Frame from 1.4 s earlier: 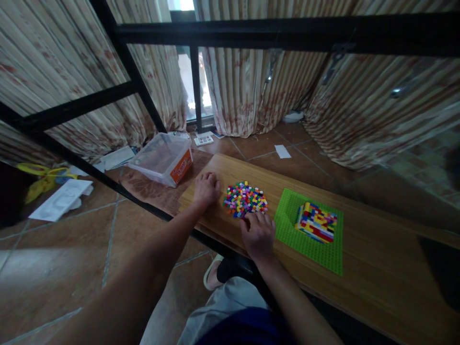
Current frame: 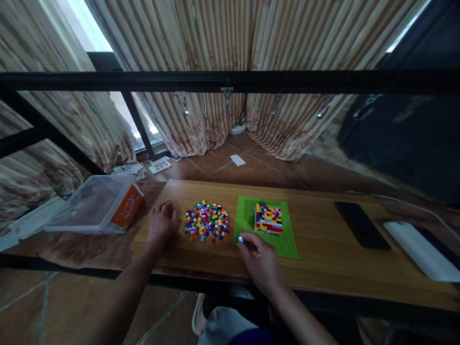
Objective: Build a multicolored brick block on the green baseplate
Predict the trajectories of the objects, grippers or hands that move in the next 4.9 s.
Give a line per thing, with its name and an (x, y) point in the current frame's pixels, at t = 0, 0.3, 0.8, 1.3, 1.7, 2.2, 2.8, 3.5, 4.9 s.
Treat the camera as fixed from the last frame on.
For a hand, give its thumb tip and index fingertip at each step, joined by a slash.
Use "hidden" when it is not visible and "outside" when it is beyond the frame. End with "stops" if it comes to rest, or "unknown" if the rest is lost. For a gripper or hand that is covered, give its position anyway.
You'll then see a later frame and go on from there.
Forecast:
small white brick: (240, 240) (280, 227) (267, 217) (266, 218) (269, 221) hidden hidden hidden hidden
small red brick: (213, 241) (213, 241) (213, 241) (213, 241) (213, 241) (213, 241) (213, 242) (223, 242) (275, 214)
right hand: (240, 242)/(237, 238) (282, 231)/(276, 226) (272, 220)/(265, 219) (270, 221)/(262, 219) (273, 224)/(262, 220) (252, 247)/(243, 244) (219, 240)/(217, 239) (225, 243)/(221, 247) (278, 216)/(271, 215)

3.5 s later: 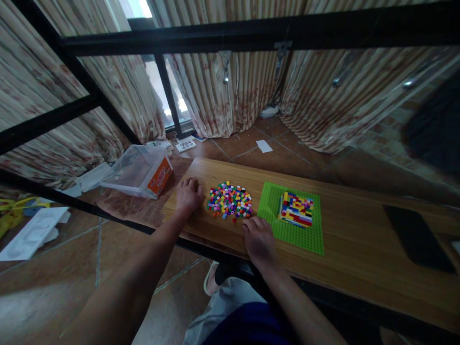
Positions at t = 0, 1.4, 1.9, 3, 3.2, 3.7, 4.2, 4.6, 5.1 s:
small red brick: (244, 222) (305, 204) (315, 205) hidden hidden hidden hidden hidden hidden
small orange-red brick: (234, 220) (234, 220) (234, 220) (234, 220) (234, 220) (231, 223) (290, 223) (310, 208) (309, 207)
right hand: (246, 224)/(241, 227) (307, 207)/(299, 206) (316, 206)/(311, 204) (306, 206)/(307, 202) (252, 221)/(249, 220) (233, 222)/(231, 226) (291, 225)/(288, 223) (314, 209)/(307, 208) (312, 206)/(308, 207)

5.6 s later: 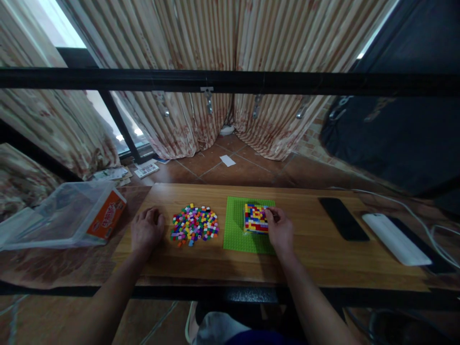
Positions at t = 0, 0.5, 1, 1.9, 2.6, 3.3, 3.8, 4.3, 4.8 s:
small toy brick: hidden hidden hidden (206, 213) (199, 208) (266, 217) (263, 215) (262, 216) hidden
right hand: (267, 209)/(266, 210) (263, 209)/(263, 207) (209, 212)/(211, 212) (208, 213)/(207, 213) (206, 211)/(200, 209) (268, 218)/(266, 218) (262, 218)/(264, 215) (262, 219)/(265, 216) (215, 242)/(212, 241)

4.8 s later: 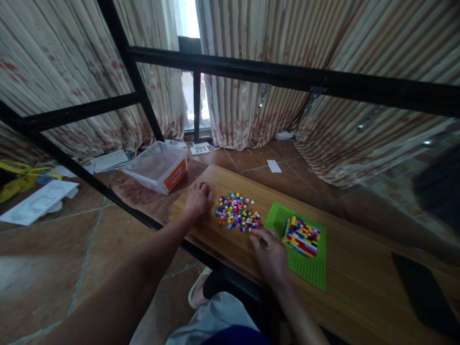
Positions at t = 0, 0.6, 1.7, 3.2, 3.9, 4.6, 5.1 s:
small toy brick: hidden (235, 225) (267, 247) (263, 239) (319, 238) (323, 237) (316, 232)
right hand: (255, 234)/(251, 231) (239, 224)/(235, 226) (269, 251)/(262, 248) (266, 240)/(261, 241) (323, 241)/(314, 237) (327, 234)/(316, 236) (320, 233)/(313, 233)

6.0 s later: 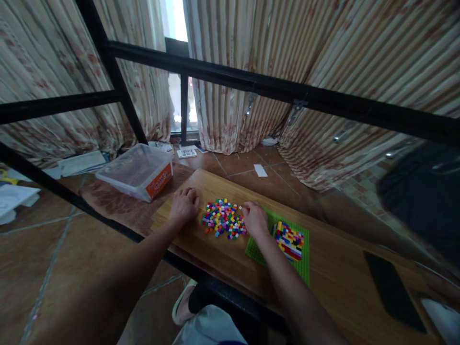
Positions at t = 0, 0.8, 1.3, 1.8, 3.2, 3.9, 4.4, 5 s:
small white brick: (243, 207) (242, 238) (285, 302) (330, 343) (300, 241) (302, 236) (299, 235) hidden
right hand: (244, 209)/(241, 207) (243, 241)/(238, 240) (290, 308)/(277, 298) outside/(318, 331) (301, 243)/(295, 237) (304, 238)/(298, 235) (304, 237)/(299, 234) (241, 247)/(234, 245)

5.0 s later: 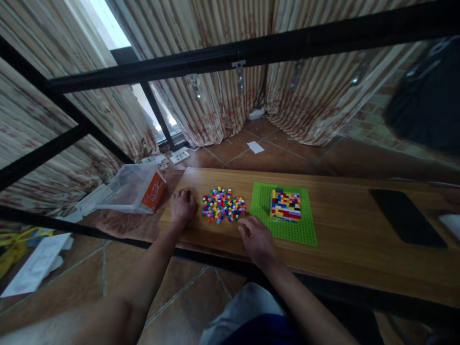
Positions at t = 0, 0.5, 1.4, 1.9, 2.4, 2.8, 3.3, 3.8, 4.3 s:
small blue brick: hidden (231, 219) (304, 215) (300, 205) (300, 203) (298, 198) (298, 198) hidden hidden
right hand: (241, 226)/(235, 226) (235, 220)/(236, 222) (304, 215)/(304, 214) (302, 207)/(297, 205) (301, 206)/(298, 204) (300, 197)/(298, 197) (299, 199)/(297, 197) (284, 210)/(284, 205) (230, 222)/(225, 222)

